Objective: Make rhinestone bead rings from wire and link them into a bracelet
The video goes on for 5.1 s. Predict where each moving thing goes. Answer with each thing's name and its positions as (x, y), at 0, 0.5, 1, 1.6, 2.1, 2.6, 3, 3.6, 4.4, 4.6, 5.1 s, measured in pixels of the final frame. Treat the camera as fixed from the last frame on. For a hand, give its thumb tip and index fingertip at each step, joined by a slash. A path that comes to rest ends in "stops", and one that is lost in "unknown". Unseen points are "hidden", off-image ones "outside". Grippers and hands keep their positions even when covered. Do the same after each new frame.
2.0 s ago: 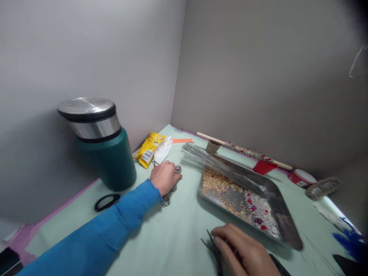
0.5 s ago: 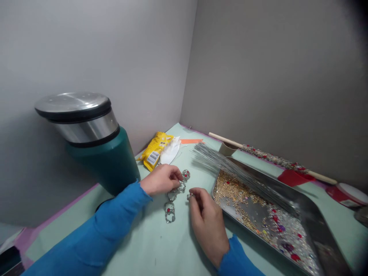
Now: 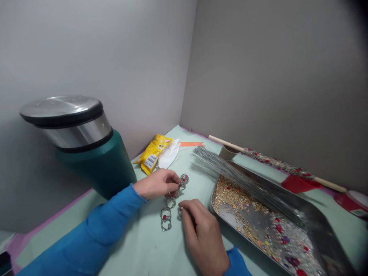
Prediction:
silver beaded wire ring: (181, 211) (176, 220) stops
silver beaded wire ring: (177, 191) (178, 187) (183, 191) (189, 200) (189, 202) (190, 199) (190, 200) (181, 185) stops
left hand: (180, 188)/(182, 187) (180, 181)/(180, 182) (183, 186)/(185, 187) (189, 199)/(186, 198) (190, 200)/(189, 203) (192, 194)/(190, 195) (194, 194)/(187, 201) (181, 181)/(180, 180) (181, 182)/(181, 182) (178, 182)/(180, 181) (179, 182)/(178, 184)
right hand: (186, 212)/(179, 210) (185, 211)/(179, 212) (189, 205)/(188, 199) (192, 200)/(191, 205) (190, 202)/(190, 207) (191, 197)/(190, 204) (192, 199)/(191, 206) (192, 198)/(189, 199) (189, 202)/(186, 201) stops

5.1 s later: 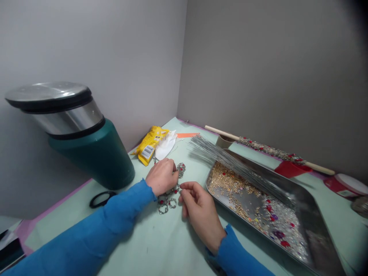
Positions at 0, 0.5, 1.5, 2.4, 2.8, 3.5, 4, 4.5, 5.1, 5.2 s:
beaded wire ring with red rhinestone: (176, 189) (176, 189) (175, 188) (186, 183) (187, 184) (178, 170) stops
left hand: (176, 171)/(174, 172) (176, 168)/(175, 172) (176, 183)/(174, 184) (189, 179)/(188, 181) (187, 182)/(186, 185) (175, 171)/(175, 172) (173, 170)/(175, 169) (174, 169)/(174, 169) (172, 169)/(172, 172) (172, 169)/(172, 171)

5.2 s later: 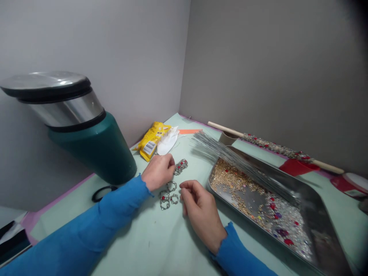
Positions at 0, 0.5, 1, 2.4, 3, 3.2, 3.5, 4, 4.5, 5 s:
silver beaded wire ring: (171, 186) (171, 186) (171, 186) (171, 186) (172, 187) (175, 187) (181, 183) (183, 182) stops
left hand: (174, 165)/(174, 168) (174, 166)/(173, 170) (175, 169)/(173, 172) (174, 167)/(177, 165) (173, 184)/(172, 183) (175, 184)/(175, 183) (182, 181)/(180, 179) (187, 177)/(183, 185) (190, 177)/(184, 182) (188, 180)/(181, 186)
right hand: (184, 189)/(180, 190) (183, 189)/(180, 190) (184, 189)/(179, 190) (183, 190)/(179, 193) (187, 190)/(182, 189) (186, 189)/(182, 189) (185, 187)/(183, 192) (186, 182)/(185, 186) (189, 180)/(187, 194) (189, 180)/(188, 195)

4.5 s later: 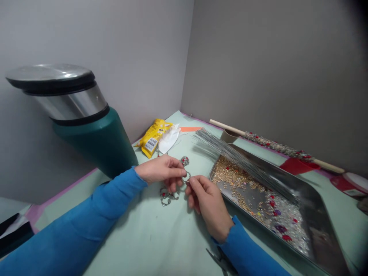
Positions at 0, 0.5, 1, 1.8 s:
silver beaded wire ring: (186, 177) (186, 179) (186, 181) (179, 166)
left hand: (191, 174)/(185, 179) (189, 177)/(182, 182) (189, 179)/(181, 186) (176, 165)/(177, 167)

